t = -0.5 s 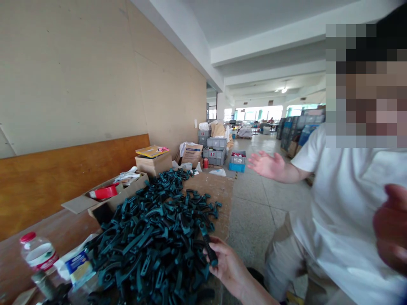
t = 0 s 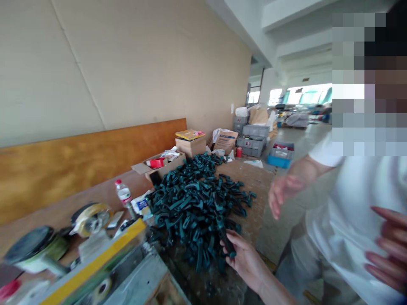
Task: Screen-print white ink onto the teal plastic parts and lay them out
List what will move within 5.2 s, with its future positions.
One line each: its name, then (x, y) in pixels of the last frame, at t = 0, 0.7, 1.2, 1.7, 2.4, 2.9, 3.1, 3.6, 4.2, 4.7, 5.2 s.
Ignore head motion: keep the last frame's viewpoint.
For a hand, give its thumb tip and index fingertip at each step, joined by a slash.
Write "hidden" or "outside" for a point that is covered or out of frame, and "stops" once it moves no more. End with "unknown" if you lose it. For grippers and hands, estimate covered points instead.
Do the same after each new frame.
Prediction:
yellow-edged printing screen: (102, 271) (102, 271) (102, 271) outside outside outside outside outside outside outside outside
teal plastic handle: (226, 241) outside outside hidden hidden hidden hidden outside outside hidden hidden
right hand: (224, 239)/(222, 236) outside outside (138, 278)/(131, 262) outside outside (109, 278)/(105, 253) outside (178, 236)/(175, 242) outside outside

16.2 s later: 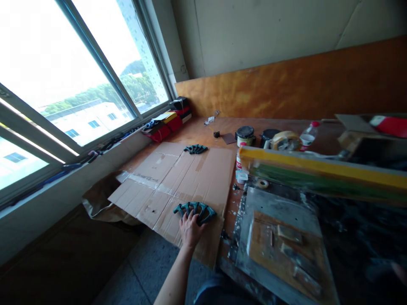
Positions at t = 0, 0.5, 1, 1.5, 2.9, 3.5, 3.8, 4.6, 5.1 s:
yellow-edged printing screen: (315, 178) (315, 178) (315, 178) (315, 178) (272, 237) (273, 239) (288, 234) (301, 170) (301, 170)
small ink squeegee: (299, 164) (299, 164) (299, 164) (299, 164) (284, 239) (292, 244) (296, 195) stops
teal plastic handle: (209, 215) (198, 162) stops
teal plastic handle: (203, 212) (194, 161) stops
teal plastic handle: (196, 209) (189, 160) stops
teal plastic handle: (189, 208) (184, 159) stops
teal plastic handle: (181, 210) (180, 162) stops
teal plastic handle: hidden hidden (307, 238) (285, 239) hidden hidden hidden (225, 220) (212, 227)
left hand: (204, 223)/(198, 214) (196, 167)/(192, 163) (194, 170)/(186, 165) (200, 201)/(195, 196) (233, 230)/(231, 217) (235, 229)/(230, 217) (229, 200)/(236, 204) (230, 224)/(231, 237) (223, 192)/(223, 195)

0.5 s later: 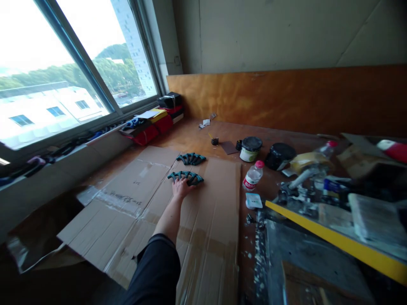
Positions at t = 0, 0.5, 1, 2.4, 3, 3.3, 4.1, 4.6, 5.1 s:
yellow-edged printing screen: (350, 237) (350, 237) (350, 237) outside outside outside (399, 238) (399, 238) outside
small ink squeegee: (376, 220) (376, 220) (376, 220) outside outside outside stops
teal plastic handle: hidden outside outside hidden hidden hidden (260, 301) outside outside
left hand: (195, 186)/(189, 180) (193, 191)/(182, 183) (209, 249)/(198, 237) outside/(257, 277) outside/(256, 278) outside/(297, 297) (264, 303)/outside (262, 262)/(251, 251) outside/(287, 299)

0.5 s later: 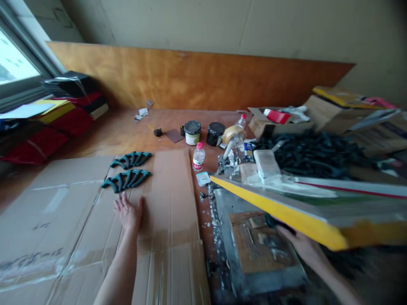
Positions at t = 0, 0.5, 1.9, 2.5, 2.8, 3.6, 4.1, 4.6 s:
yellow-edged printing screen: (305, 202) (305, 202) (250, 234) (253, 238) (284, 244) (275, 171) (275, 171) (268, 241)
small ink squeegee: (266, 165) (266, 165) (277, 247) (291, 255) (281, 201) stops
teal plastic handle: (277, 224) (268, 238) hidden hidden hidden (216, 263) outside outside
left hand: (141, 196)/(124, 193) (169, 247)/(157, 242) (224, 261)/(214, 241) (227, 262)/(213, 242) (240, 264)/(235, 246) (220, 259)/(222, 268) (210, 235)/(203, 227) (238, 265)/(231, 249)
right hand: (278, 221)/(273, 218) (270, 236)/(256, 233) (278, 242)/(272, 246) (280, 250)/(270, 243) (286, 186)/(280, 175) (288, 231)/(287, 231) (282, 232)/(271, 223) (290, 215)/(277, 207)

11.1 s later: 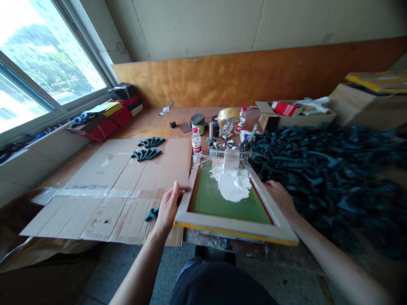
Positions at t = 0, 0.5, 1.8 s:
yellow-edged printing screen: (229, 193) (223, 200) (241, 139)
small ink squeegee: (231, 161) (228, 188) hidden
left hand: (180, 184)/(191, 189) (194, 206)/(192, 199) (188, 155)/(195, 154)
right hand: (259, 189)/(254, 186) (233, 191)/(231, 193) (239, 197)/(242, 200)

